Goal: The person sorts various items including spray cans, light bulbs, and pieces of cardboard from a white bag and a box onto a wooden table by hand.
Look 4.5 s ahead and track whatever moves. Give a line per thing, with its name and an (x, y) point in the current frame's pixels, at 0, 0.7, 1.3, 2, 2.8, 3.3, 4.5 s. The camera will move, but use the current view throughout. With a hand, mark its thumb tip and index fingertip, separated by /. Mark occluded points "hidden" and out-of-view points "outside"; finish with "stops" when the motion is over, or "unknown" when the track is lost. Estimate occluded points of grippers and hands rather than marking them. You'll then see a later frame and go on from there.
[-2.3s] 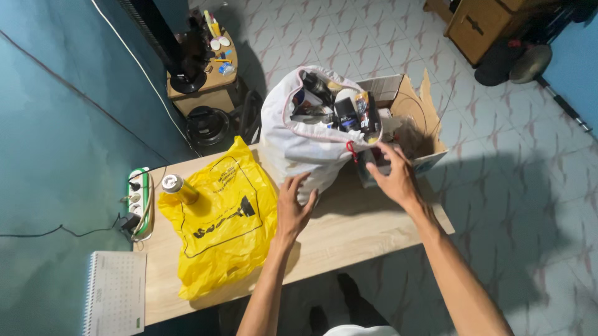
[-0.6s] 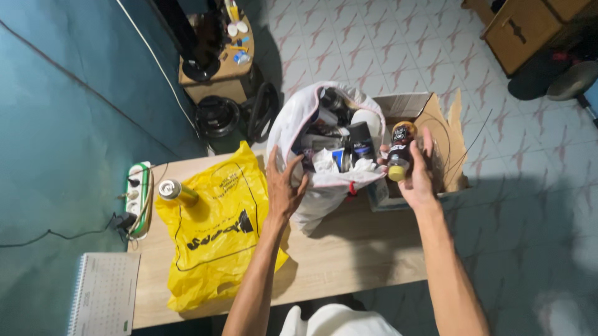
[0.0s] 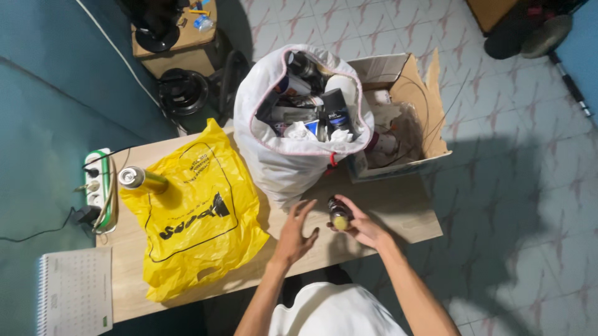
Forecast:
small dark bottle with yellow cap: (339, 215) (333, 208) stops
black and blue deodorant can: (337, 112) (337, 112) (337, 112) (382, 107) (355, 204) stops
crumpled white paper: (380, 98) (380, 98) (380, 98) (380, 98) (380, 98) (380, 98) (419, 117)
white drawstring bag: (301, 121) (301, 121) (301, 121) (316, 121) (319, 119) (319, 119) (319, 112)
left hand: (316, 232)/(313, 204) (335, 214)/(331, 195) (329, 195)/(322, 178) (320, 179)/(324, 168) (318, 204)/(319, 197) (336, 190)/(335, 172) (308, 164)/(303, 156)
right hand: (345, 228)/(337, 198) (332, 215)/(333, 199) (378, 173)/(377, 171) (388, 107)/(394, 92) (352, 212)/(358, 189) (399, 183)/(398, 171) (413, 124)/(417, 121)

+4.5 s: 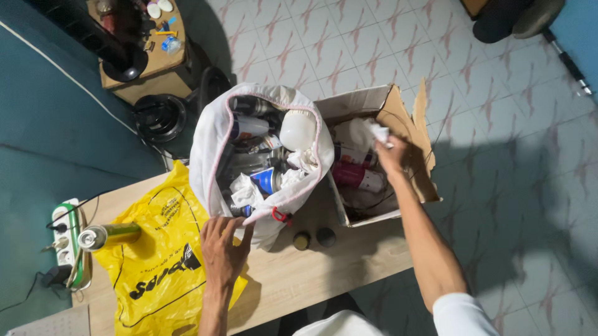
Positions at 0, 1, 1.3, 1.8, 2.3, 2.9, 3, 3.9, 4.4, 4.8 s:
white spray can with orange nozzle: (353, 155) (357, 151) (355, 154) (361, 133) (308, 246) (263, 269) (263, 265) (274, 256) stops
thin black wire loop: (409, 135) (409, 135) (409, 135) (409, 135) (409, 135) (409, 135) (409, 135) (402, 153) (401, 139) (406, 142)
crumpled white paper: (379, 133) (365, 204) stops
left hand: (250, 225)/(243, 219) (253, 225)/(246, 220) (254, 225)/(247, 219) (255, 221)/(250, 211) (289, 298)/(263, 258) (269, 286)/(249, 265) (269, 283)/(251, 262) (285, 291)/(247, 270) (363, 232)/(357, 215) (372, 222)/(370, 209)
right hand: (376, 141)/(380, 137) (380, 154)/(379, 149) (380, 156)/(377, 155) (372, 132)/(377, 120) (317, 241)/(313, 224) (312, 248)/(310, 241) (334, 239)/(331, 233) (390, 180)/(394, 179) (377, 177)/(382, 178) (376, 180)/(376, 180)

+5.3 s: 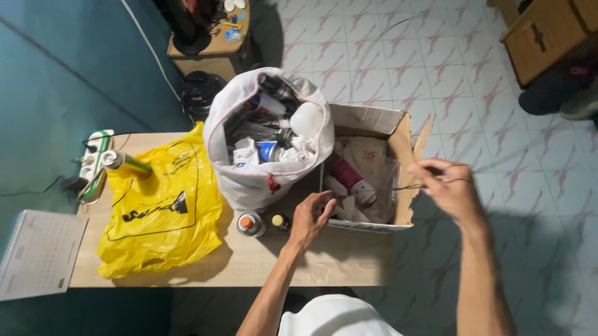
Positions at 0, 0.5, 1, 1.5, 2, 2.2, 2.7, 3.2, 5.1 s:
maroon and white spray can: (352, 181) (352, 181) (352, 181) (352, 181) (352, 181) (352, 181) (370, 165) (316, 188) (237, 215)
thin black wire loop: (420, 185) (355, 106) (191, 225) (169, 227) (171, 203) stops
crumpled white paper: (348, 209) (348, 209) (348, 209) (348, 209) (348, 209) (348, 209) (348, 209) hidden (338, 191)
left hand: (333, 202)/(330, 193) (241, 228)/(246, 212) (161, 245)/(165, 239) (170, 247)/(173, 246) (209, 217)/(199, 209) (302, 204)/(301, 196) (345, 192)/(348, 179) (322, 219)/(308, 170) (250, 215)/(226, 207)
right hand: (414, 170)/(411, 169) (312, 205)/(310, 206) (198, 209)/(208, 189) (215, 229)/(213, 224) (393, 174)/(400, 162) (376, 194)/(384, 181) (374, 174)/(388, 159) (306, 205)/(307, 160) (346, 203)/(349, 196)

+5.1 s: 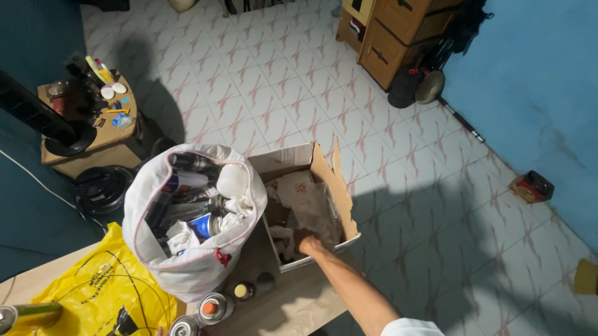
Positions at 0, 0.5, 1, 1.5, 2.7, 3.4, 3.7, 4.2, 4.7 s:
clear plastic bag: (316, 213) (308, 229) (283, 241) (248, 263) (147, 333) (156, 330) (156, 329) (160, 325) (162, 321)
crumpled white paper: (284, 239) (309, 211) (318, 216) (323, 206) (305, 240) (297, 244) (305, 242) (300, 260) (307, 236)
left hand: (203, 311)/(173, 317) (266, 268)/(245, 250) (269, 244)/(269, 241) (213, 284)/(204, 268) outside/(81, 330) outside/(94, 325) outside/(100, 321) outside/(105, 315) outside/(104, 318)
right hand: (296, 246)/(297, 238) (311, 216)/(307, 215) (330, 200)/(320, 200) (331, 195)/(322, 192) (286, 250)/(285, 235) (280, 231)/(274, 218) (305, 251)/(294, 237) (303, 270)/(290, 267) (284, 227)/(286, 214)

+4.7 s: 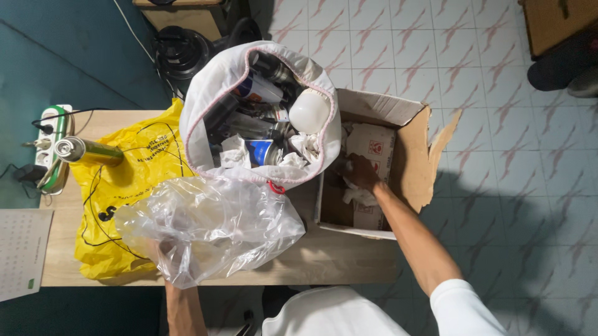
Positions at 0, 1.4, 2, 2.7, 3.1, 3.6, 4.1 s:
clear plastic bag: (210, 227) (183, 230) (98, 221) (120, 208) (56, 219) (113, 208) (141, 200)
crumpled white paper: (357, 191) (362, 193) (365, 196) (298, 188) (133, 211) (144, 194) (155, 198)
left hand: (160, 216)/(162, 191) (121, 225)/(127, 197) (40, 255)/(33, 236) (98, 240)/(94, 232) (44, 233)/(30, 226) (128, 226)/(109, 200) (142, 220)/(129, 196)
right hand: (339, 172)/(346, 161) (347, 172)/(347, 166) (358, 204)/(364, 192) (310, 198)/(315, 185) (124, 205)/(130, 206) (138, 188)/(148, 182) (166, 204)/(183, 174)

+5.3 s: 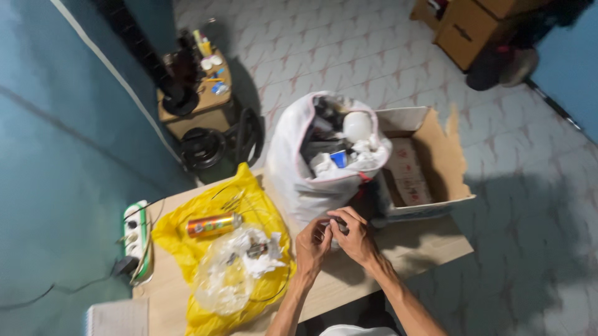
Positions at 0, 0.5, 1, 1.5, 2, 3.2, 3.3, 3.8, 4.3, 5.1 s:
white LED light bulb: (357, 127) (357, 127) (357, 127) (350, 122) (346, 124) (331, 163) (330, 151) (336, 148) (344, 144) (344, 144)
white cardboard piece with red print: (407, 173) (407, 173) (407, 173) (407, 173) (407, 173) (407, 173) (407, 173) (399, 168) (400, 151) (363, 146)
white drawstring bag: (325, 154) (325, 154) (325, 154) (318, 146) (318, 146) (335, 132) stops
left hand: (329, 227)/(328, 220) (405, 197)/(404, 192) (394, 190)/(392, 177) (363, 187)/(361, 173) (352, 191)/(352, 174) (345, 174)/(316, 161) (346, 161)/(318, 146) (348, 164)/(324, 140) (378, 166)/(372, 146) (414, 191)/(404, 162)
right hand: (332, 222)/(330, 214) (416, 193)/(415, 185) (429, 194)/(428, 187) (371, 132)/(361, 114) (359, 139)/(337, 116) (414, 150)/(405, 147) (419, 155)/(415, 151) (411, 175)/(411, 171) (415, 163)/(415, 159) (427, 176)/(418, 160)

